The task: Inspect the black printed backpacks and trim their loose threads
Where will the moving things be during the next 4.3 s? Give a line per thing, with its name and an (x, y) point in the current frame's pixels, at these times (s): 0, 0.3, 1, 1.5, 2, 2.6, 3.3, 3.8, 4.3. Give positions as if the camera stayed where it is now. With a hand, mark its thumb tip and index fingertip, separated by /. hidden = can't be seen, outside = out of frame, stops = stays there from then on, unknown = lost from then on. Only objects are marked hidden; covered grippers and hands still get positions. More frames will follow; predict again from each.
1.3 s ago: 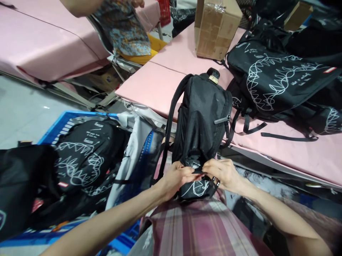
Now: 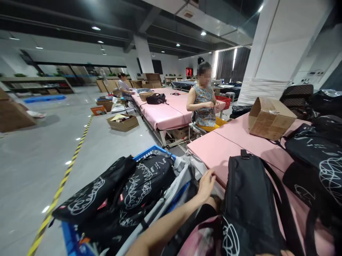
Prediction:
black printed backpack: hidden (259, 220) (262, 241) (257, 223) (256, 217) (270, 246) (290, 188) (303, 197) (317, 214)
left hand: (224, 178)/(225, 171) (272, 219)/(283, 205) (270, 232)/(284, 213) outside outside (259, 187)/(254, 184) (259, 177)/(256, 171) (278, 192)/(279, 186) (288, 217)/(294, 215)

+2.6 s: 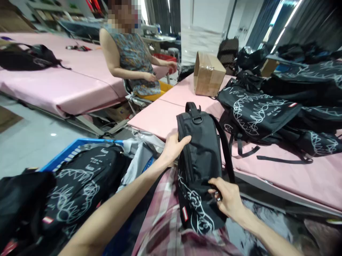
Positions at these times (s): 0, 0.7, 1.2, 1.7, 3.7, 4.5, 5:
black printed backpack: (201, 169) (203, 125) (209, 128) (219, 136) (191, 114) (196, 120) (202, 119)
small metal thread snips: (217, 195) (258, 120) (247, 121) (289, 100) (201, 60) (265, 103) (237, 108)
left hand: (191, 135)/(190, 135) (183, 126)/(184, 122) (196, 132)/(199, 127) (201, 147)/(207, 143) (211, 128)/(193, 120) (204, 99)/(202, 86) (172, 102)/(175, 112)
right hand: (218, 191)/(211, 188) (246, 115)/(247, 107) (238, 112)/(246, 111) (283, 99)/(280, 100) (185, 63)/(199, 75) (247, 97)/(239, 110) (223, 109)/(232, 117)

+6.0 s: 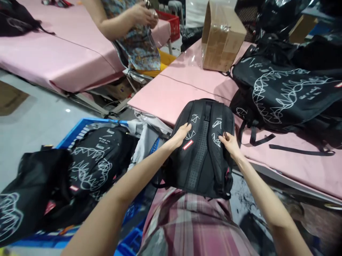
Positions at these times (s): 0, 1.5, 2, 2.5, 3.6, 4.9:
black printed backpack: (202, 148) (206, 138) (207, 129) (205, 138) (216, 143) (216, 145)
small metal thread snips: (226, 136) (241, 121) (235, 131) (206, 144) (252, 119) (249, 115)
left hand: (193, 121)/(192, 120) (225, 83)/(227, 81) unknown
right hand: (219, 134)/(226, 138) (237, 113)/(236, 115) (229, 129)/(228, 126) (210, 146)/(202, 140) (251, 119)/(248, 115) (252, 118)/(246, 115)

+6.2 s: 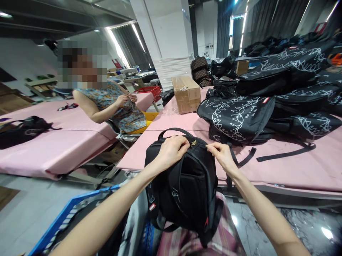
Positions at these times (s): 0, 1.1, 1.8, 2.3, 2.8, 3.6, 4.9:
black printed backpack: (182, 186) (178, 189) (173, 194) (168, 180) (173, 163) (186, 171) (188, 178)
small metal thread snips: (206, 146) (231, 166) (225, 164) (194, 176) (222, 126) hidden hidden
left hand: (188, 144)/(187, 148) (168, 202)/(162, 213) (170, 196)/(161, 180) (154, 141)/(151, 133) (155, 125)/(151, 134) (199, 125)/(192, 127) (154, 154)/(154, 149)
right hand: (207, 148)/(204, 149) (221, 166)/(221, 161) (214, 162)/(214, 156) (186, 175)/(187, 172) (209, 127)/(208, 125) (212, 136)/(209, 143) (214, 150)/(207, 155)

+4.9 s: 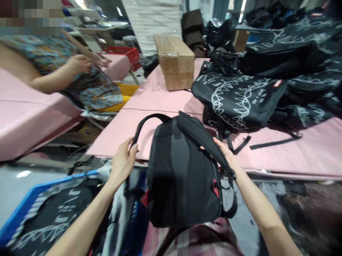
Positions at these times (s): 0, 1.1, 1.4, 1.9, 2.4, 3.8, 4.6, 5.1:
black printed backpack: (184, 172) (183, 170) (179, 171) (177, 171) (176, 172) (174, 171) (176, 172) (185, 175)
small metal thread snips: hidden hidden (223, 163) (169, 171) (157, 166) (153, 166) (175, 156) (194, 132)
left hand: (140, 144)/(139, 137) (135, 136)/(140, 133) (145, 168)/(151, 164) (152, 169)/(155, 169) (148, 168)/(151, 169) (146, 171)/(151, 168) (141, 178)/(145, 170) (174, 131)/(175, 135)
right hand: (214, 140)/(206, 145) (225, 149)/(227, 141) (218, 162)/(218, 152) (165, 172)/(161, 169) (157, 168)/(160, 164) (152, 168)/(157, 167) (166, 158)/(171, 157) (195, 131)/(194, 133)

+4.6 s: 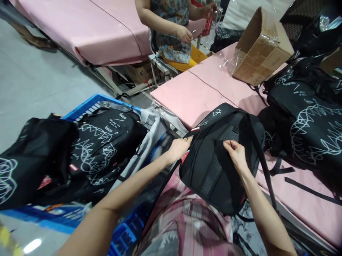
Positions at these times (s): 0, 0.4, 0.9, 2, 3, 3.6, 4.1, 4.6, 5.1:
black printed backpack: (222, 158) (225, 165) (226, 166) (229, 173) (227, 170) (227, 170) (226, 169) (226, 169) (235, 179)
small metal thread snips: (231, 145) (253, 134) (239, 161) (253, 136) hidden hidden hidden hidden (263, 175)
left hand: (189, 143)/(194, 139) (238, 123)/(234, 126) (226, 134)/(224, 134) (235, 146)/(229, 144) (230, 144)/(229, 147) (230, 143)/(227, 146) (230, 143)/(228, 145) (231, 141)/(228, 143) (232, 159)/(234, 159)
right hand: (224, 142)/(223, 142) (256, 134)/(252, 135) (240, 156)/(242, 161) (250, 141)/(251, 132) (241, 140)/(241, 143) (241, 141)/(240, 143) (240, 141)/(239, 142) (240, 140)/(239, 143) (260, 168)/(252, 169)

